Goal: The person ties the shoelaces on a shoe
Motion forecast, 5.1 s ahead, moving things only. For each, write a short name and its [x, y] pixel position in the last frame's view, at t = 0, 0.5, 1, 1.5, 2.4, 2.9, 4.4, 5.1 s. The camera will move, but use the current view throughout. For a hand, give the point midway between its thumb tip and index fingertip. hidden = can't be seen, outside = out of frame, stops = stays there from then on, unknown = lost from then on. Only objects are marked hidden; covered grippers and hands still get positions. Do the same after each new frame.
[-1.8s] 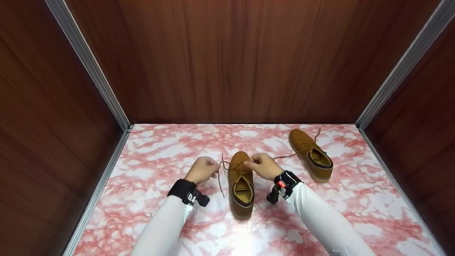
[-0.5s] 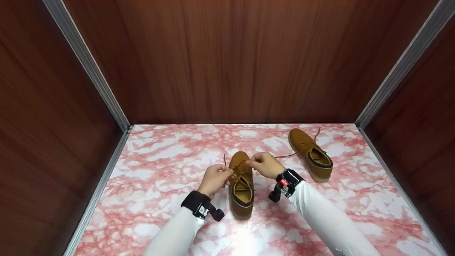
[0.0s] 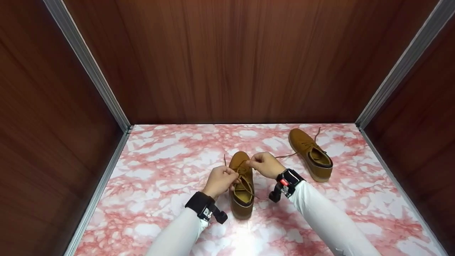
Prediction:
left hand: [241, 173] [248, 179] [239, 169] [248, 169] [246, 171] [245, 172] [238, 170] [241, 174]
right hand: [253, 163] [253, 163] [253, 163] [252, 162] [258, 160] [254, 176] [254, 175] [258, 172]

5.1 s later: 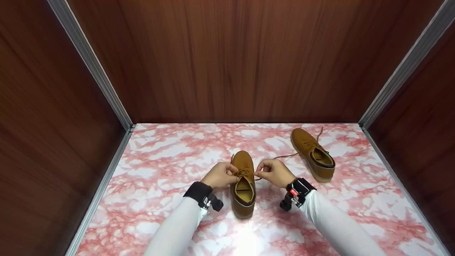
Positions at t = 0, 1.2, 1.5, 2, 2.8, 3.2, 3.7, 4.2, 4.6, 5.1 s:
right hand: [259, 172] [257, 173] [254, 171] [252, 170] [251, 169] [251, 171] [253, 171] [255, 169] [251, 169] [249, 171]

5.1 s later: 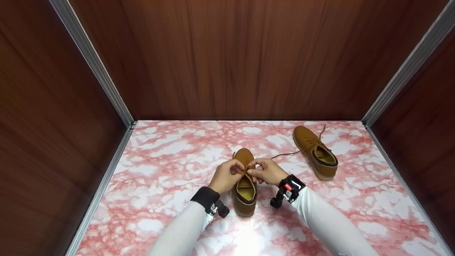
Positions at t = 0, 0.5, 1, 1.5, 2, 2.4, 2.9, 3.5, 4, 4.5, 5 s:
left hand: [247, 170] [247, 170] [248, 168] [246, 164] [247, 166] [246, 166] [245, 166] [239, 163] [232, 166] stops
right hand: [250, 169] [253, 169] [257, 168] [256, 166] [256, 166] [256, 173] [253, 174] [261, 165] [270, 167] [262, 167] [268, 167]

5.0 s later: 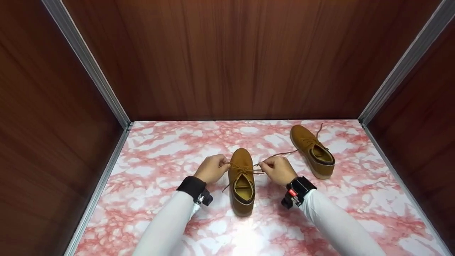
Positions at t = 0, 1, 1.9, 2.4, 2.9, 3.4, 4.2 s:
left hand: [232, 164] [231, 167] [223, 171] [222, 175] stops
right hand: [266, 166] [270, 166] [277, 170] [277, 172] stops

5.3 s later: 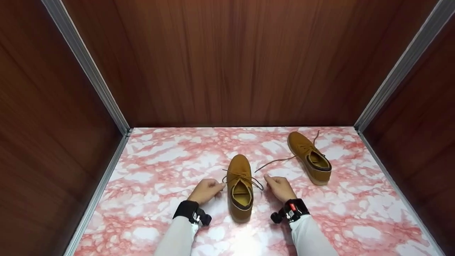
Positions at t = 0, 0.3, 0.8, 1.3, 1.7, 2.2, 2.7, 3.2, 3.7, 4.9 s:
tan lace-up shoe: [240, 188] [240, 188] [240, 188] [240, 188] [238, 187] [223, 172] [212, 166] [206, 158] stops
left hand: [227, 185] [226, 185] [233, 188] [237, 191] [237, 191] [222, 175] [209, 168] [201, 162] [203, 164] [198, 159]
right hand: [271, 180] [268, 180] [260, 186] [253, 197] [250, 195] [234, 179] [224, 170] [216, 165] [217, 164] [255, 166]

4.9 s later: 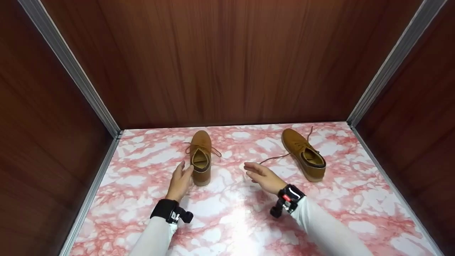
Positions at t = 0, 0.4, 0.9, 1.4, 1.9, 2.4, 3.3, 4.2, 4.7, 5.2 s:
tan lace-up shoe: [304, 154] [304, 154] [304, 154] [304, 154] [304, 155] [299, 155] [265, 163] [249, 171] [246, 176] [243, 187]
left hand: [192, 160] [200, 156] [223, 162] [233, 162] [245, 164] [258, 166] [256, 165] [239, 158] [236, 162] [236, 170]
right hand: [250, 166] [276, 157] [314, 143] [325, 149] [322, 154] [319, 157] [283, 170] [269, 177] [262, 170] [270, 154]

